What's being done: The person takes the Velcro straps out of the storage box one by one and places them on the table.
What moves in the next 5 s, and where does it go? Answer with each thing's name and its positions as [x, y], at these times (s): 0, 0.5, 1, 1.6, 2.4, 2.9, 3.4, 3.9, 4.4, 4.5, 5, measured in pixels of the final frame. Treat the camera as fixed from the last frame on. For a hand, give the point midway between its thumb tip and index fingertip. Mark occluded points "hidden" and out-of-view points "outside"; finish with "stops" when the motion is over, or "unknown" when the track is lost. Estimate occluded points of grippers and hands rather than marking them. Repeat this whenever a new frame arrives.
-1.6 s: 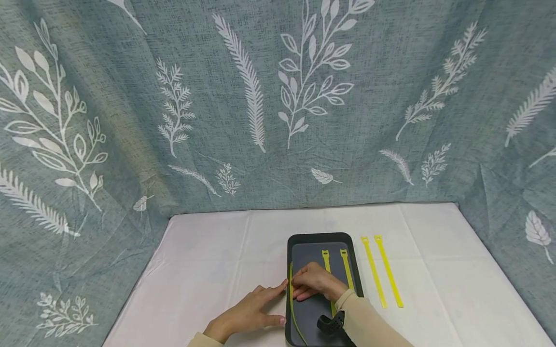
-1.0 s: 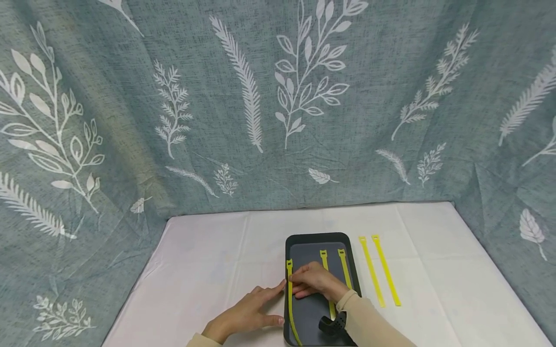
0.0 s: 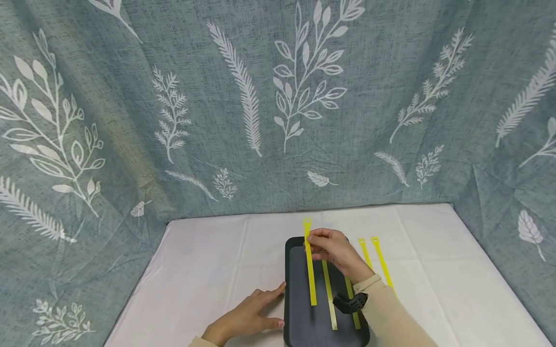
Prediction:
yellow Velcro strap: [310, 263] [325, 244] [346, 230] [379, 223] [407, 231] [410, 246] [406, 264] [401, 268] stops
right hand: [295, 236] [310, 218] [330, 206] [363, 197] [386, 205] [387, 221] [386, 237] [380, 243] stops

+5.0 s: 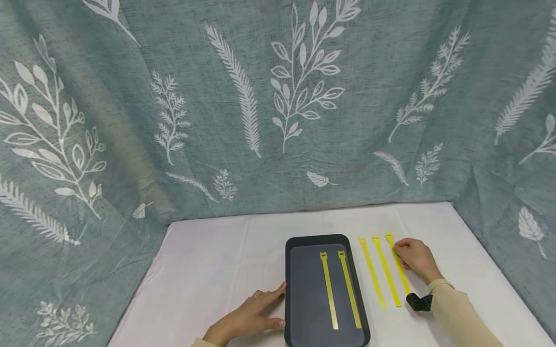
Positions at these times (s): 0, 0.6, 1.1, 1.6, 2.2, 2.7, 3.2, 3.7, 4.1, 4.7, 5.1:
yellow Velcro strap: [329, 289] [329, 289] [329, 289] [329, 289] [329, 289] [330, 289] [333, 287] [332, 282] [318, 277] [313, 266] [317, 257]
right hand: [379, 245] [383, 244] [382, 244] [333, 240] [314, 264] [314, 268] [315, 267] [313, 261] [305, 254] [301, 241] [305, 235]

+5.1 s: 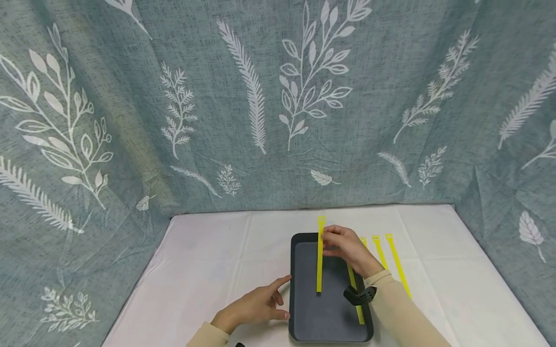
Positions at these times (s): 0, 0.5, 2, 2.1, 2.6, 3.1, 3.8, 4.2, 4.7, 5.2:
yellow Velcro strap: [320, 254] [335, 242] [395, 222] [400, 222] [424, 230] [434, 244] [425, 257] [421, 259] stops
right hand: [308, 233] [321, 220] [376, 196] [380, 197] [399, 204] [406, 215] [399, 233] [396, 236] [394, 240] [393, 241]

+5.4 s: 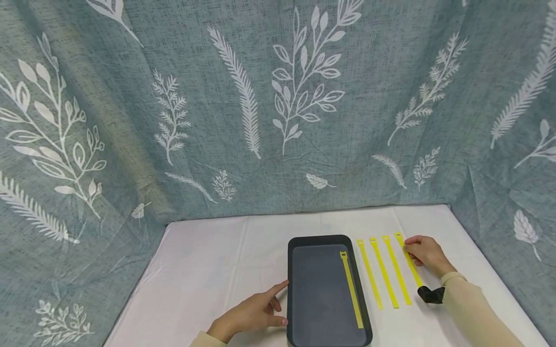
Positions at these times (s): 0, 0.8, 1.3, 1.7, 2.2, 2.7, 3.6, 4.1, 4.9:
yellow Velcro strap: [412, 266] [408, 267] [408, 266] [400, 272] stops
yellow Velcro strap: [352, 289] [352, 289] [352, 289] [352, 289] [352, 289] [352, 289] [352, 289] [350, 286] [338, 287]
right hand: [390, 244] [391, 243] [391, 242] [393, 240] [373, 218] [335, 217] [311, 237] stops

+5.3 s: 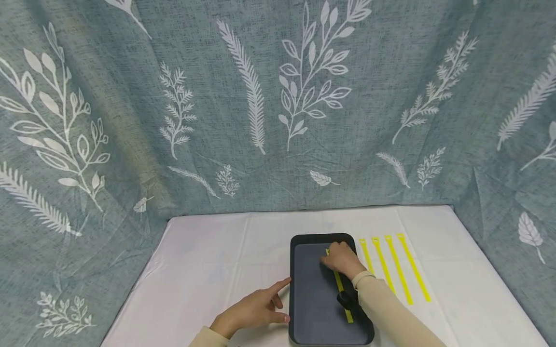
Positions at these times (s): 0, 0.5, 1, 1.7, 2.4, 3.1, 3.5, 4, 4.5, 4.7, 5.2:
yellow Velcro strap: [340, 284] [339, 286] [342, 282] [324, 266] [337, 248] [367, 229] [389, 222] [413, 221] [433, 226] [436, 229] [432, 249]
right hand: [315, 256] [318, 263] [317, 260] [309, 243] [321, 221] [351, 202] [372, 196] [392, 194] [411, 199] [412, 203] [409, 222]

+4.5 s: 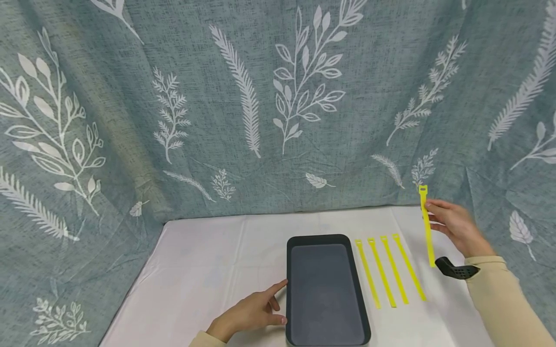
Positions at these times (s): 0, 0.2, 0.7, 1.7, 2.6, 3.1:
yellow Velcro strap: [427, 227] [430, 229] [426, 249] [422, 264] stops
right hand: [405, 200] [407, 204] [404, 223] [400, 239] [401, 245] [400, 244]

